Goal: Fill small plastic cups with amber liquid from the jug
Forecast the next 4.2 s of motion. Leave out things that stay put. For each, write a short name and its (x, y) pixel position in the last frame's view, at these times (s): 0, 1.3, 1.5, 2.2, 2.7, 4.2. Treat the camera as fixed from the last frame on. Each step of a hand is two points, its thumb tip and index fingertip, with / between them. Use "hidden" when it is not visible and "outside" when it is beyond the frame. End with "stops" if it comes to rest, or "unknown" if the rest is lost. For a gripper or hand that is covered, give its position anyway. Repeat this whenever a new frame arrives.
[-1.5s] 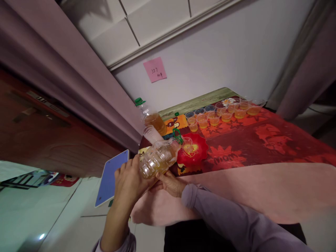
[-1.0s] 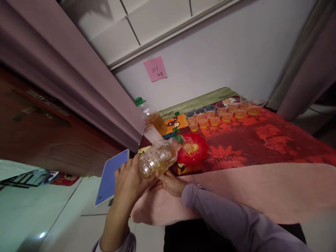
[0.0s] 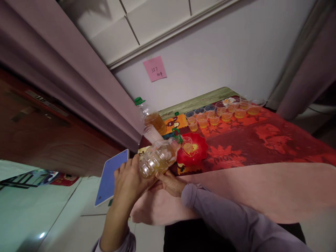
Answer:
open clear plastic jug with green handle: (159, 157) (159, 158) (159, 158) (159, 158) (158, 156) (139, 163)
left hand: (152, 172)/(140, 157) (153, 172)/(140, 158) (152, 172)/(140, 158) (152, 173)/(140, 158) (157, 173)/(142, 156) (152, 177)/(138, 171)
right hand: (155, 173)/(150, 169) (155, 173)/(150, 170) (155, 174)/(150, 171) (154, 174)/(151, 170) (154, 173)/(157, 165) (185, 148)/(189, 137)

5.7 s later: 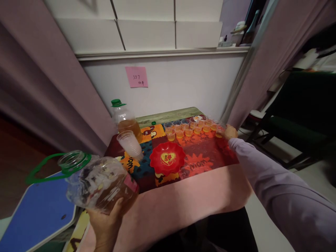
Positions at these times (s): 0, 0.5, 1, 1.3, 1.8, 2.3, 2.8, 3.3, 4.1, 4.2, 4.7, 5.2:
open clear plastic jug with green handle: (100, 184) (107, 181) (112, 179) (113, 178) (112, 179) (111, 180) (111, 179) (111, 180) (107, 182) (107, 181) (115, 177) (131, 180)
small clear plastic cup: hidden hidden (129, 143) (130, 142) (131, 141) (129, 140) (127, 138) (167, 156) stops
left hand: (123, 193)/(104, 189) (125, 197)/(104, 192) (125, 199)/(105, 192) (126, 200)/(105, 192) (126, 200)/(104, 192) (125, 200)/(103, 193) (125, 200)/(104, 192) (126, 197)/(105, 191) (124, 197)/(104, 193) (124, 197)/(104, 193) (123, 203)/(101, 191) (130, 205)/(109, 188)
right hand: (216, 132)/(224, 128) (187, 130)/(187, 126) (130, 145)/(129, 142) (131, 142)/(133, 143) (133, 140)/(134, 139) unknown

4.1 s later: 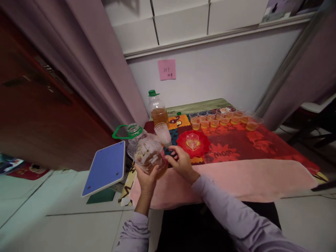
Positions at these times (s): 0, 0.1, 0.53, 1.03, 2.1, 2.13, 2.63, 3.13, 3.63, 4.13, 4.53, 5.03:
open clear plastic jug with green handle: (146, 151) (146, 151) (152, 148) (163, 153) (168, 151) (168, 151) (169, 150) stops
left hand: (158, 164)/(143, 159) (158, 164)/(144, 160) (159, 167)/(143, 157) (163, 169)/(148, 155) (164, 166)/(152, 154) (164, 165)/(152, 154) (165, 165)/(153, 154) (166, 165)/(154, 153) stops
right hand: (168, 156)/(167, 148) (161, 164)/(162, 152) (160, 169)/(161, 158) (163, 167)/(161, 159) (166, 169)/(160, 160) stops

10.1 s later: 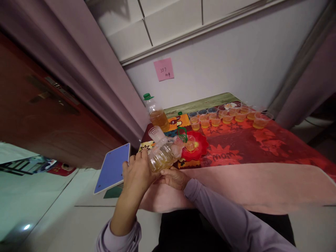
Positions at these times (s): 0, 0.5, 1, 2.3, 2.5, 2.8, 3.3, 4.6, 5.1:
open clear plastic jug with green handle: (165, 154) (165, 154) (161, 152) (144, 156) (143, 158) (142, 157) (141, 159) (145, 156) (144, 157)
small clear plastic cup: (191, 143) (191, 143) (191, 143) (188, 140) (188, 140) (228, 123) (243, 120) (246, 122) (246, 122)
small clear plastic cup: hidden hidden hidden hidden hidden hidden hidden (155, 134) (152, 124)
left hand: (158, 170)/(148, 155) (157, 170)/(148, 156) (159, 170)/(143, 153) (155, 170)/(142, 163) stops
right hand: (159, 174)/(155, 167) (160, 174)/(155, 167) (159, 172)/(160, 158) unknown

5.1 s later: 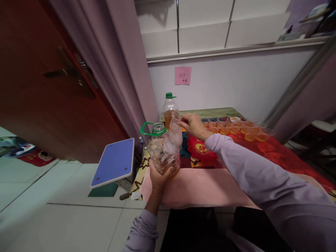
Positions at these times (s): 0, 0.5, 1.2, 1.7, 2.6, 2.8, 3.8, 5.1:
open clear plastic jug with green handle: (163, 149) (163, 149) (161, 149) (159, 150) (178, 153) (178, 152) (183, 148) (185, 148)
small clear plastic cup: (176, 119) (203, 142) stops
right hand: (179, 123)/(179, 123) (206, 144)/(205, 144) (194, 145)/(192, 142) (174, 165)/(174, 155) (180, 167)/(172, 161) (180, 167)/(171, 160) (183, 162)/(175, 159) (184, 161)/(175, 158)

